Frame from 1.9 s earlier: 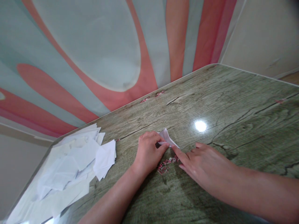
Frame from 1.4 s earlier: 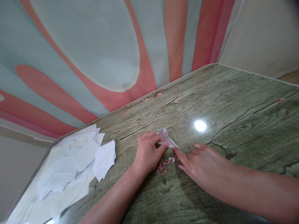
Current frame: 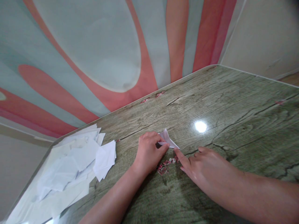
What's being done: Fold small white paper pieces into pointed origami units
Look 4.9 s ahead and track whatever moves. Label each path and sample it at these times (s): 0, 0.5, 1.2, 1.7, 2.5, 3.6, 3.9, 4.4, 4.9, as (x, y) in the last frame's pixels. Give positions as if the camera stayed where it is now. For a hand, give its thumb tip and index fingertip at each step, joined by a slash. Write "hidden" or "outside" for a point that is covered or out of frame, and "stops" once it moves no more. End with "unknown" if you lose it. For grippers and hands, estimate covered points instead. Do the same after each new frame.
small folded white paper piece: (167, 138) (167, 139) (166, 138) (166, 138) (166, 138) (165, 145) (164, 150) (164, 146) (165, 144)
left hand: (167, 144)/(166, 146) (167, 144)/(166, 146) (168, 144)/(165, 145) (165, 142)/(164, 144) (162, 145)/(163, 145) (160, 148)/(163, 149) (157, 150)/(161, 151) (159, 150)/(164, 150) (159, 149)/(162, 148)
right hand: (189, 165)/(176, 152) (186, 164)/(177, 151) (190, 160)/(175, 150) (188, 159)/(173, 148) (184, 160)/(172, 149) (179, 146)/(167, 142) (177, 146)/(165, 145) (170, 147)/(167, 141) (172, 144)/(167, 141)

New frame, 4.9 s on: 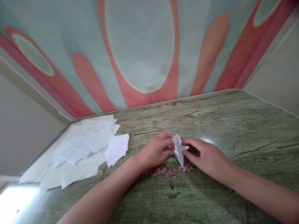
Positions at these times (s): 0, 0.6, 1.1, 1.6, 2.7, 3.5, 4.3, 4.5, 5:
left hand: (173, 152)/(176, 152) (175, 149)/(177, 149) (180, 148)/(180, 148) (181, 148)/(180, 149) (183, 146)/(180, 149) (184, 146)/(178, 146) (185, 148)/(182, 146) (184, 149)/(182, 147) (182, 150)/(180, 147)
right hand: (187, 151)/(182, 146) (189, 143)/(184, 145) (186, 146)/(186, 151) (185, 148)/(186, 152) (186, 147)/(185, 148) (186, 147)/(185, 146) (188, 148)/(186, 150) stops

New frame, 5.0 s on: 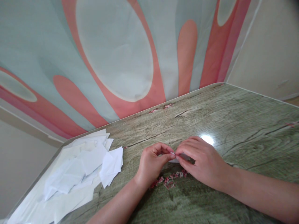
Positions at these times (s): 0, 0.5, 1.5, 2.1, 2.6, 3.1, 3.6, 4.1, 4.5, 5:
small folded white paper piece: (174, 159) (174, 160) (173, 157) (174, 157) (173, 156) (175, 162) (177, 165) (178, 166) (181, 171) (183, 179)
left hand: (175, 156)/(173, 153) (172, 156)/(173, 157) (170, 151)/(170, 154) (174, 155)/(175, 154) (169, 151)/(170, 153) (171, 159)/(173, 159) (173, 160)/(175, 162) (176, 162)/(177, 164) (179, 166)/(177, 168) (180, 171)/(178, 172)
right hand: (179, 155)/(178, 158) (178, 157)/(178, 159) (178, 155)/(177, 155) (177, 154)/(177, 159) (178, 155)/(175, 157) (177, 156)/(179, 160) (177, 161)/(179, 162) (177, 161)/(179, 162) (178, 163)/(181, 167) (182, 168)/(182, 171)

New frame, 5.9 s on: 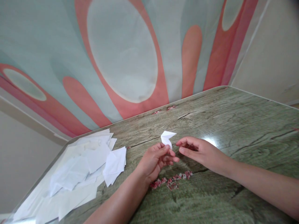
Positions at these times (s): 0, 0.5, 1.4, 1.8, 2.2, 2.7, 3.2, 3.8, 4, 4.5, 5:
small folded white paper piece: (167, 139) (177, 138) (178, 153) (179, 153) (179, 153) (175, 154) stops
left hand: (171, 146)/(169, 149) (163, 147)/(157, 134) (172, 152)/(176, 152) (177, 155)/(176, 150) (176, 155)/(177, 151) (172, 155)/(175, 153) (170, 153)/(175, 152) (176, 159)/(176, 151) (176, 158)/(177, 152) (177, 157)/(178, 152) (178, 156)/(179, 151)
right hand: (180, 150)/(177, 147) (185, 143)/(185, 145) (183, 151)/(179, 152) (184, 155)/(178, 150) (183, 155)/(179, 152) (183, 150)/(180, 150) (184, 154)/(178, 151) (183, 153)/(178, 151) (182, 153)/(177, 151) (182, 154)/(180, 153) (183, 153)/(180, 152)

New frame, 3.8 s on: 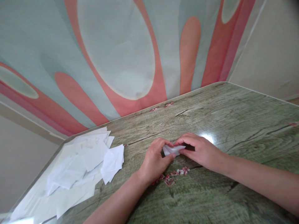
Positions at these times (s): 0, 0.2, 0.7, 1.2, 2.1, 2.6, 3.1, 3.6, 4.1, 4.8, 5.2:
left hand: (173, 156)/(173, 148) (173, 155)/(174, 148) (175, 154)/(175, 149) (176, 152)/(177, 148) (176, 151)/(177, 149) (176, 151)/(177, 149) (175, 152)/(177, 148) (175, 151)/(177, 149) (176, 151)/(178, 149) (177, 152)/(177, 152) (177, 152)/(178, 154)

